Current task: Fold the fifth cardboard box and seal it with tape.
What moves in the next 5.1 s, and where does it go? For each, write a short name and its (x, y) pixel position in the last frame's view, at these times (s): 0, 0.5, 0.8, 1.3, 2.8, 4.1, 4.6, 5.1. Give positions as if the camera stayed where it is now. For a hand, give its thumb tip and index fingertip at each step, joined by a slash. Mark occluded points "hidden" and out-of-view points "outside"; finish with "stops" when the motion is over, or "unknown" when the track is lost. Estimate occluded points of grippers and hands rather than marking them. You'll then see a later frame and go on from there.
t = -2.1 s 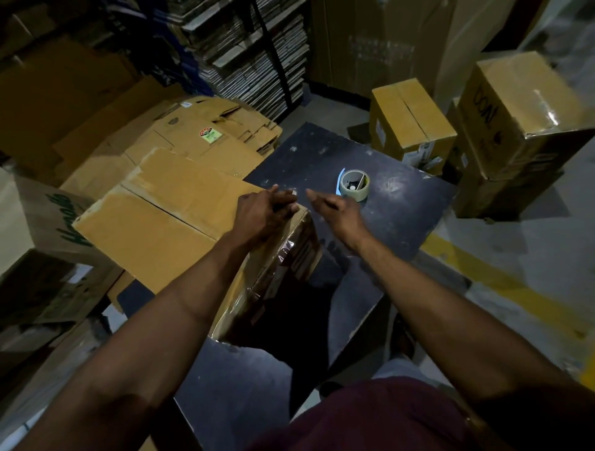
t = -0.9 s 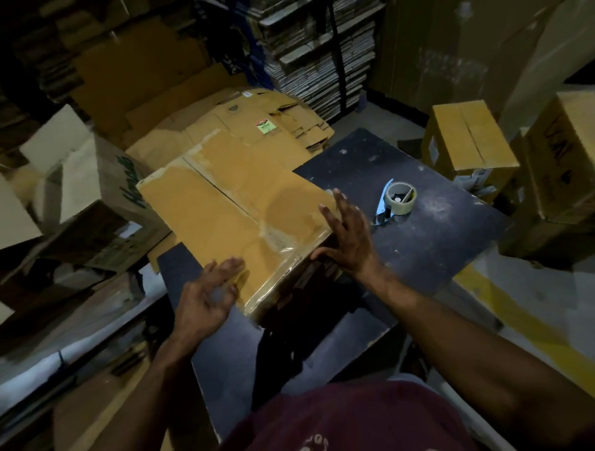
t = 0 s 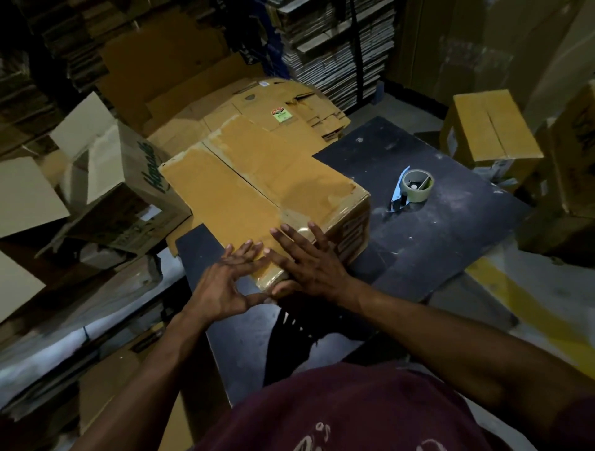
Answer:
brown cardboard box: (265, 200) (265, 199) (266, 197) (264, 200) (210, 252) (232, 213) (246, 192) (251, 192)
left hand: (273, 295)/(268, 251) (273, 294)/(268, 254) (286, 284)/(270, 256) (268, 295)/(266, 249) (271, 227)/(245, 217) (242, 256)/(200, 259) (248, 229)/(202, 226) (311, 200)/(290, 198)
right hand: (273, 282)/(271, 240) (281, 307)/(277, 247) (272, 297)/(279, 246) (271, 294)/(282, 245) (273, 181)/(264, 169) (305, 190)/(311, 182) (318, 188)/(321, 179) (408, 181)/(400, 182)

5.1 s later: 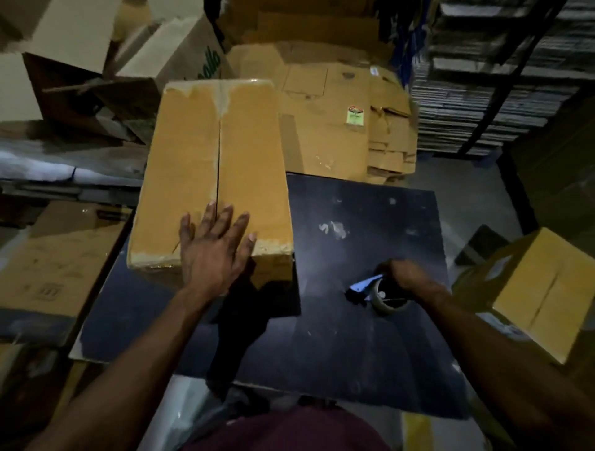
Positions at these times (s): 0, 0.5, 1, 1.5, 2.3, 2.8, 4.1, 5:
blue tape dispenser with tape roll: (383, 292) (349, 309) (247, 296) (144, 296) (172, 260) (165, 262) (155, 263) (165, 265)
left hand: (249, 236)/(241, 216) (258, 244)/(244, 209) (164, 281)/(211, 283) (132, 290)/(145, 285) (105, 269)/(101, 270) (114, 269)/(111, 273) (146, 274)/(139, 279) (129, 297)/(146, 260)
right hand: (384, 282)/(379, 275) (357, 302)/(358, 294) (265, 305)/(267, 275) (173, 300)/(165, 262) (202, 255)/(159, 231) (182, 256)/(164, 235) (170, 251)/(144, 234) (182, 259)/(138, 249)

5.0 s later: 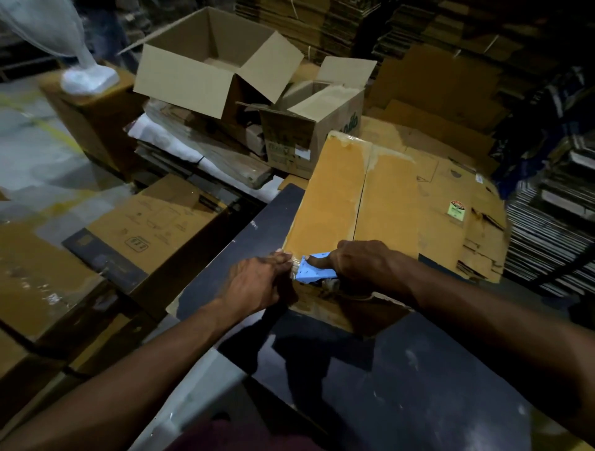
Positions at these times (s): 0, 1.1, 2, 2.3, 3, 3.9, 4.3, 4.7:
brown cardboard box: (355, 223) (358, 228) (358, 229) (358, 226) (369, 232) (392, 234) (398, 235) (385, 231)
blue tape dispenser with tape roll: (330, 273) (389, 294) (434, 315) (431, 315) (453, 334) (423, 379) (422, 376) (431, 367)
left hand: (275, 284)/(295, 260) (301, 285)/(297, 274) (390, 324)/(387, 289) (405, 337)/(407, 298) (427, 337)/(410, 302) (419, 337)/(416, 306) (457, 351)/(413, 314) (436, 294)/(433, 270)
right hand: (337, 274)/(304, 250) (401, 303)/(371, 279) (444, 312)/(449, 310) (466, 321)/(439, 306) (497, 345)/(452, 315) (436, 364)/(441, 367) (438, 371)/(435, 368) (449, 368)/(441, 364)

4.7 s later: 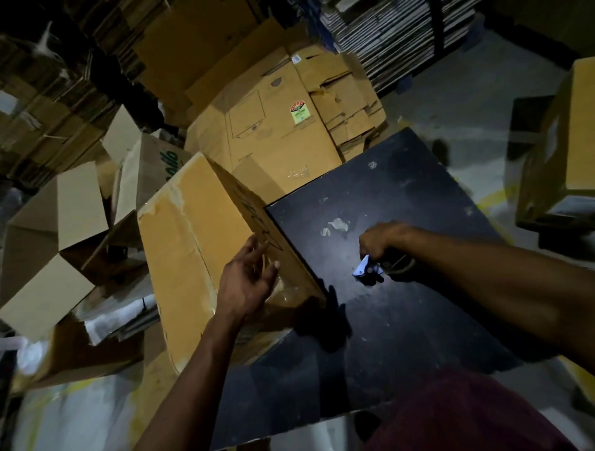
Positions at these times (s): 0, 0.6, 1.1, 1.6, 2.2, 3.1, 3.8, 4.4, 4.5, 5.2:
brown cardboard box: (214, 256) (212, 254) (208, 256) (163, 306) (164, 309) (175, 299) (180, 292) (190, 282) (188, 284) (195, 278)
blue tape dispenser with tape roll: (384, 265) (393, 251) stops
left hand: (278, 262)/(268, 240) (275, 268)/(262, 240) (274, 270)/(263, 242) (108, 383)/(131, 369) (202, 381)/(204, 361) (207, 367)/(202, 359) (181, 373)/(180, 362) (195, 368)/(181, 351) (196, 370)/(182, 351) (202, 368)/(180, 348)
right hand: (378, 266)/(373, 267) (297, 282)/(292, 266) (312, 281)/(306, 269) (174, 334)/(167, 328) (171, 349)/(163, 337) (165, 354)/(168, 338) (194, 356)/(191, 342) (210, 350)/(200, 340) (205, 354)/(203, 340) (235, 348)/(206, 335)

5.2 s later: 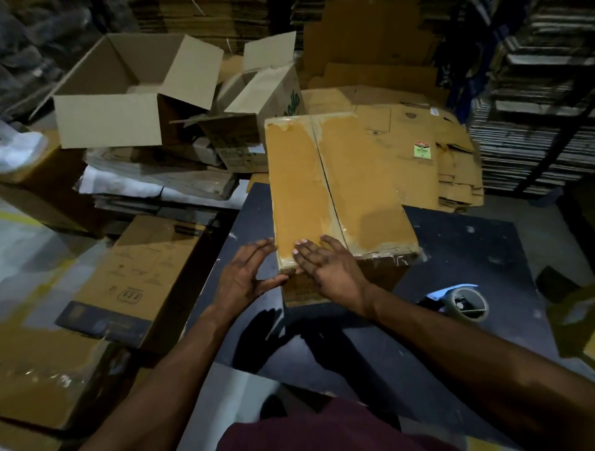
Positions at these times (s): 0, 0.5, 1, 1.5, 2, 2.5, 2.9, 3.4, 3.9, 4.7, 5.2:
brown cardboard box: (335, 203) (337, 206) (337, 203) (339, 203) (338, 205) (345, 202) (344, 199) (345, 200) stops
left hand: (285, 276)/(274, 247) (320, 259)/(311, 229) (326, 266)/(315, 237) (324, 278)/(315, 234) (385, 267)/(379, 222) (398, 257)/(396, 227) (401, 259)/(399, 238) (397, 258)/(397, 238) stops
right hand: (314, 281)/(299, 253) (355, 253)/(351, 232) (363, 258)/(358, 236) (359, 286)/(362, 238) (403, 267)/(399, 232) (390, 287)/(418, 253) (380, 302)/(391, 262) (420, 249)/(420, 240) (416, 258)/(414, 243) (409, 259)/(417, 243) (418, 261)/(418, 242)

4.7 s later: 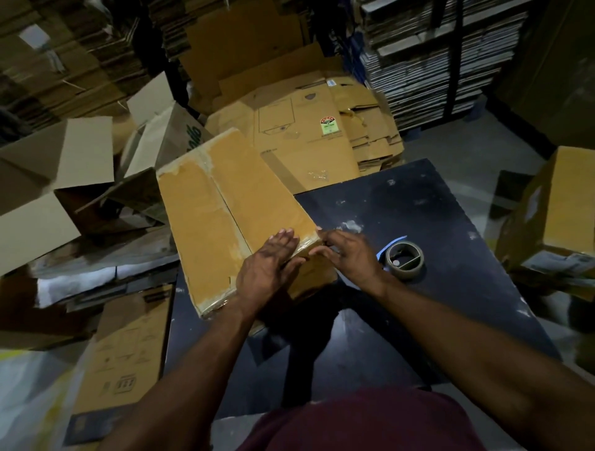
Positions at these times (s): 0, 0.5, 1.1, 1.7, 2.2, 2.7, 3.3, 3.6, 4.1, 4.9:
brown cardboard box: (237, 221) (235, 224) (237, 253) (231, 268) (250, 276) (386, 240) outside outside outside outside
left hand: (301, 257)/(294, 235) (300, 255)/(296, 236) (232, 261)/(221, 247) (192, 243)/(175, 266) (192, 222)/(184, 233) (306, 134)/(278, 134) outside outside outside outside
right hand: (315, 250)/(318, 231) (325, 247)/(317, 230) (310, 239)/(304, 227) (267, 247)/(285, 225) (276, 218)/(292, 225) (486, 156)/(501, 156) outside outside outside outside

